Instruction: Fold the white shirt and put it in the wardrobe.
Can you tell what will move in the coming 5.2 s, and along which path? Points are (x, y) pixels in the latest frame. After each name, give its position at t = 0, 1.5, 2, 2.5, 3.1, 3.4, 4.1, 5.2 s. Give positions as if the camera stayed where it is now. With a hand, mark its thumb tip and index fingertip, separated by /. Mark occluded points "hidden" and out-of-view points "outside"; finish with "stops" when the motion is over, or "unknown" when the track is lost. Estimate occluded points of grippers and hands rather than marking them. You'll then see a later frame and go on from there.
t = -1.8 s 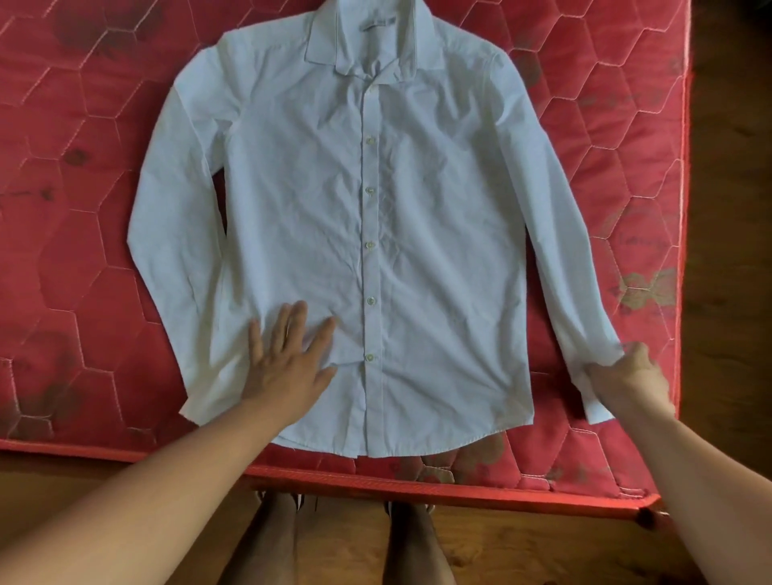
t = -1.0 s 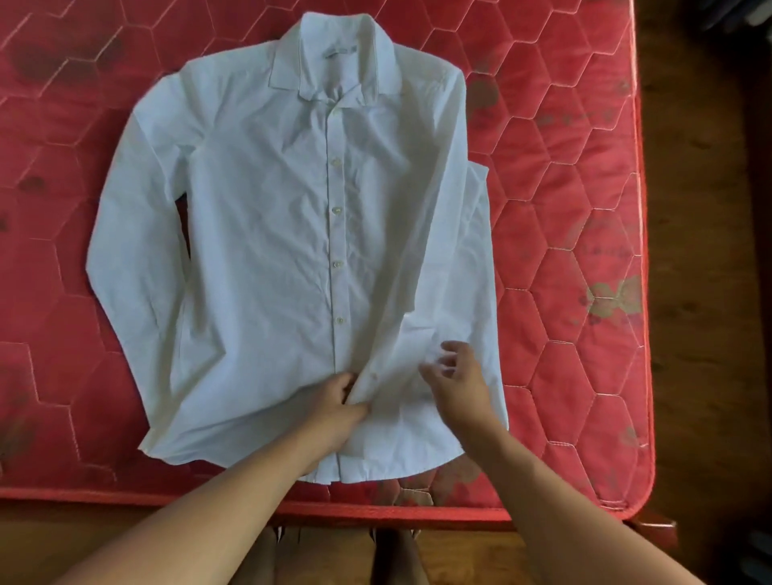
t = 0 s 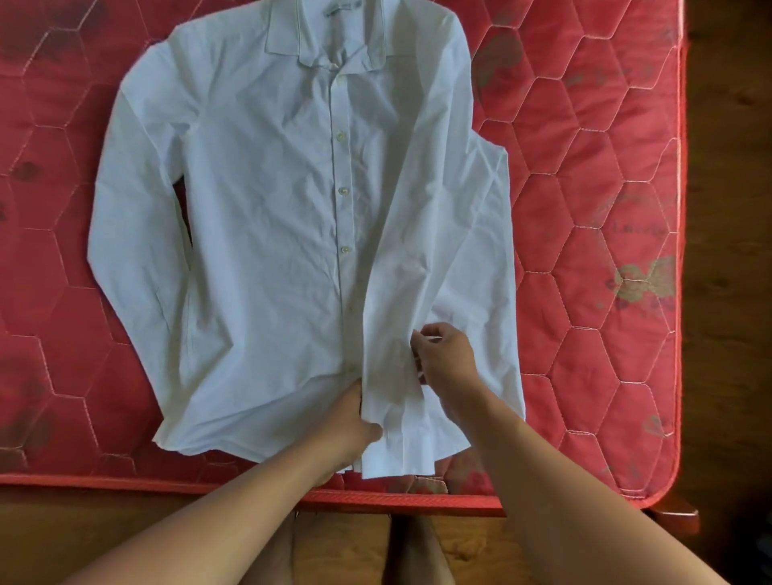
white button-up shirt: (341, 235) (348, 238) (346, 249) (335, 249) (253, 267) (302, 261) (325, 250) (313, 249)
left hand: (385, 424)/(389, 380) (423, 146)/(403, 102) (256, 354)/(262, 321) (145, 356)/(140, 359) (95, 311)/(104, 265) (276, 419)/(298, 394) (272, 287)/(272, 281) (238, 335)/(273, 342)
right hand: (411, 335)/(413, 345) (504, 183)/(515, 150) (387, 324)/(400, 271) (213, 409)/(205, 346) (177, 376)/(156, 386) (276, 352)/(274, 374) (297, 359)/(302, 343) (262, 371)/(246, 348)

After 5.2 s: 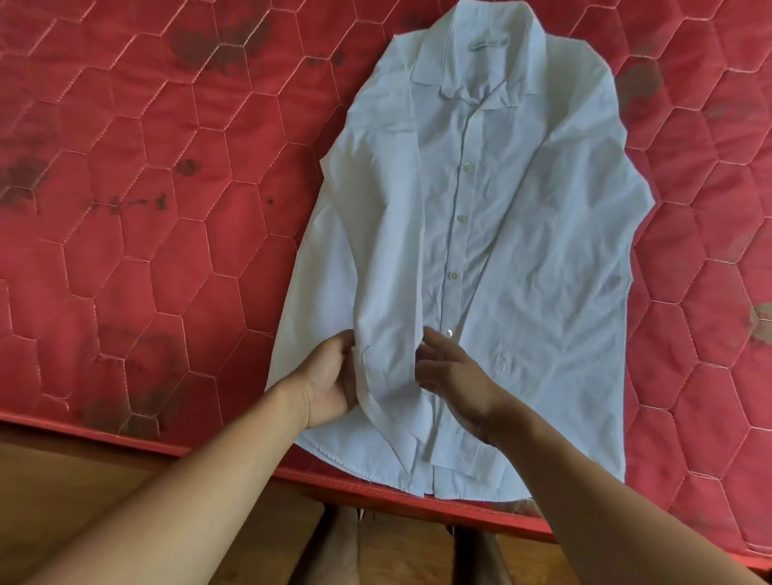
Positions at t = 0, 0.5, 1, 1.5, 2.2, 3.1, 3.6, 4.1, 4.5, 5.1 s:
white button-up shirt: (458, 259) (456, 262) (454, 256) (454, 266) (456, 277) (475, 210) (466, 174) (455, 299) (454, 347) (468, 323)
left hand: (373, 334)/(397, 345) (372, 354)/(375, 344) (351, 209)/(350, 174) (401, 437)/(384, 389) (392, 502)/(421, 426) (322, 259)/(366, 244) (381, 291)/(404, 243) (373, 403)/(383, 398) (351, 337)/(339, 294) (323, 228)/(320, 231)
right hand: (410, 372)/(388, 348) (431, 432)/(433, 424) (433, 383)/(425, 364) (496, 419)/(534, 406) (482, 511)/(476, 432) (622, 298)/(587, 282) (545, 295)/(536, 267) (536, 423)/(508, 403) (562, 352)/(578, 322) (637, 269)/(645, 262)

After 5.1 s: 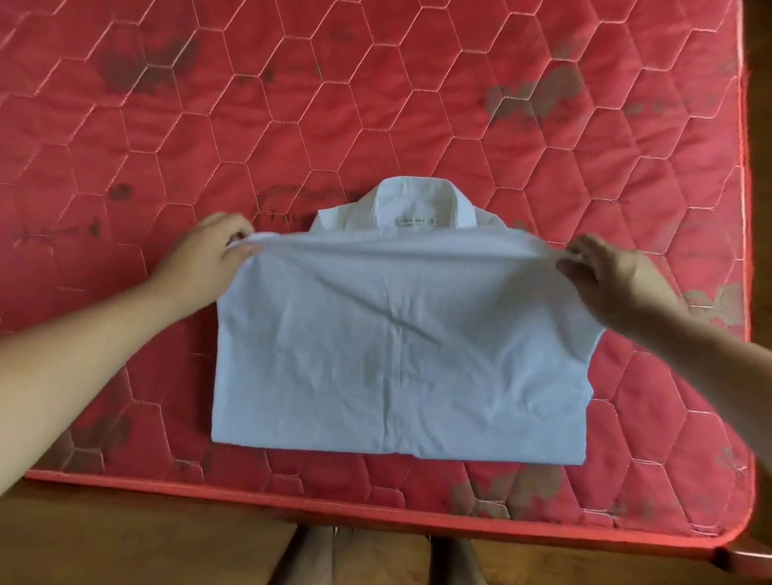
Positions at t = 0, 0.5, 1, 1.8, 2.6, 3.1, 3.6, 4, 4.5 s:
white button-up shirt: (404, 332) (405, 310) (408, 309) (408, 307) (406, 310) (494, 319) (511, 320) (503, 316) (475, 325)
left hand: (255, 247)/(251, 250) (286, 211)/(303, 216) (373, 291)/(384, 240) (364, 375)/(366, 330) (272, 360)/(270, 345) (517, 364)/(544, 320) (463, 368)/(461, 331) (420, 352)/(413, 316) (437, 343)/(440, 290)
right hand: (562, 267)/(570, 260) (524, 229)/(530, 232) (447, 288)/(449, 242) (435, 382)/(440, 334) (403, 374)/(401, 314) (575, 275)/(517, 297) (568, 370)/(576, 363) (557, 373)/(548, 347) (477, 366)/(492, 314)

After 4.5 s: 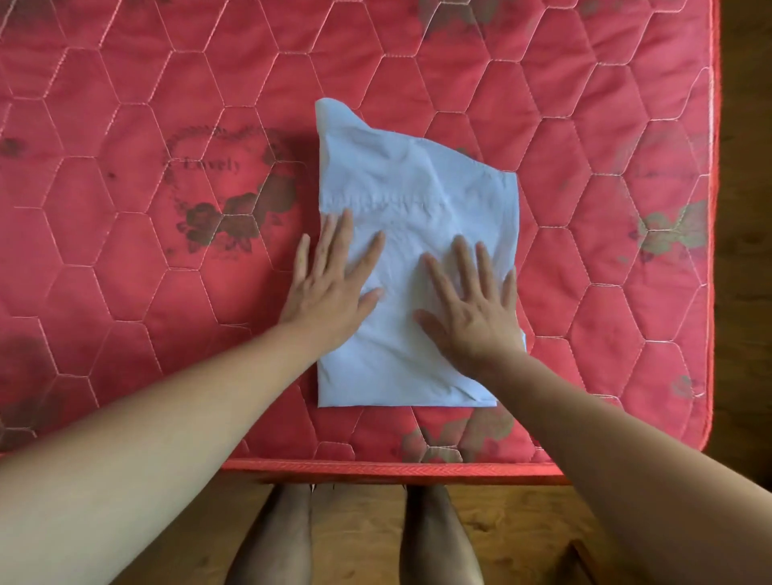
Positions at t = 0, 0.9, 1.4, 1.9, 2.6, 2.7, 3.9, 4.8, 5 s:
white button-up shirt: (416, 268) (418, 274) (427, 215) (408, 197) (410, 213) (409, 214) (400, 328) hidden hidden
left hand: (377, 290)/(376, 233) (295, 355)/(340, 331) (320, 250)/(333, 231) (329, 218)/(327, 216) (368, 222)/(352, 171) (369, 223)/(354, 170) (329, 277)/(325, 262) unknown
right hand: (421, 311)/(435, 255) (516, 369)/(477, 342) (558, 296)/(524, 263) (462, 238)/(458, 213) (396, 222)/(411, 172) (393, 219)/(409, 169) (433, 310)/(425, 286) unknown

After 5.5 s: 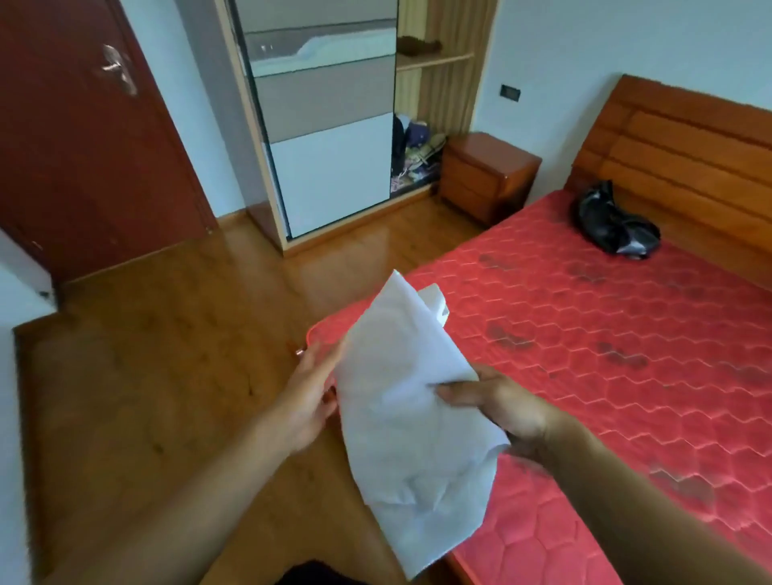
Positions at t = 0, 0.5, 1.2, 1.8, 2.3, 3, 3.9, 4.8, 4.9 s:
white button-up shirt: (413, 416) (167, 305) (143, 154) (196, 105) (310, 82) (407, 62) (456, 36) (435, 23) (433, 22)
left hand: (349, 337)/(359, 334) (159, 304)/(183, 297) (122, 165)/(126, 158) (194, 120)/(198, 112) (306, 95)/(311, 84) (400, 73)/(404, 65) (443, 51)/(438, 41) (421, 33)/(413, 22) (419, 29)/(411, 18)
right hand: (436, 397)/(417, 390) (233, 279)/(216, 281) (177, 156)/(174, 160) (226, 120)/(225, 114) (331, 104)/(331, 93) (421, 79)/(424, 74) (462, 47)/(460, 45) (438, 26)/(435, 28) (434, 25)/(431, 25)

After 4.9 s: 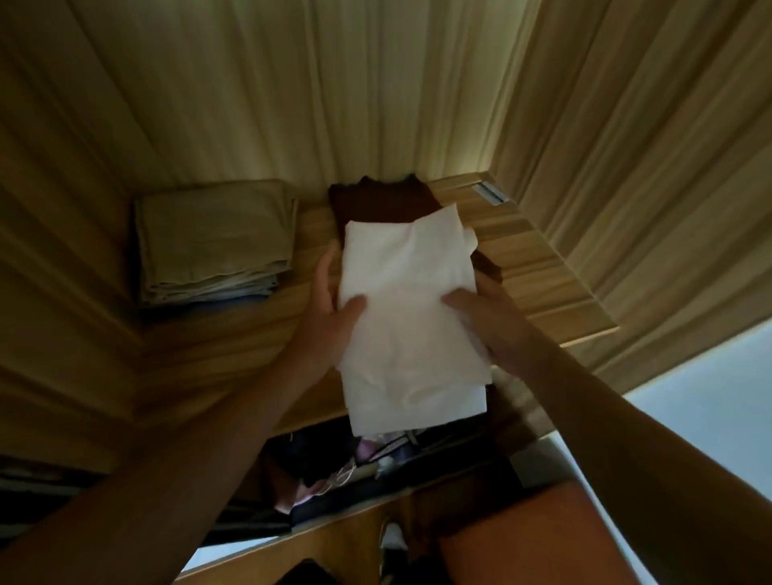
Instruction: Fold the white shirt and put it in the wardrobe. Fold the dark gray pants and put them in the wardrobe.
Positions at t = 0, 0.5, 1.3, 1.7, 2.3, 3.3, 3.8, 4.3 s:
white button-up shirt: (413, 323) (398, 230) (396, 231) (395, 221) (396, 238) hidden hidden hidden
left hand: (364, 296)/(340, 245) (378, 254)/(363, 229) (390, 235)/(370, 207) (396, 272)/(373, 241) (306, 396)/(300, 369) unknown
right hand: (440, 294)/(433, 276) (429, 247)/(437, 224) (398, 226)/(405, 205) (405, 261)/(410, 230) (365, 362)/(359, 330) unknown

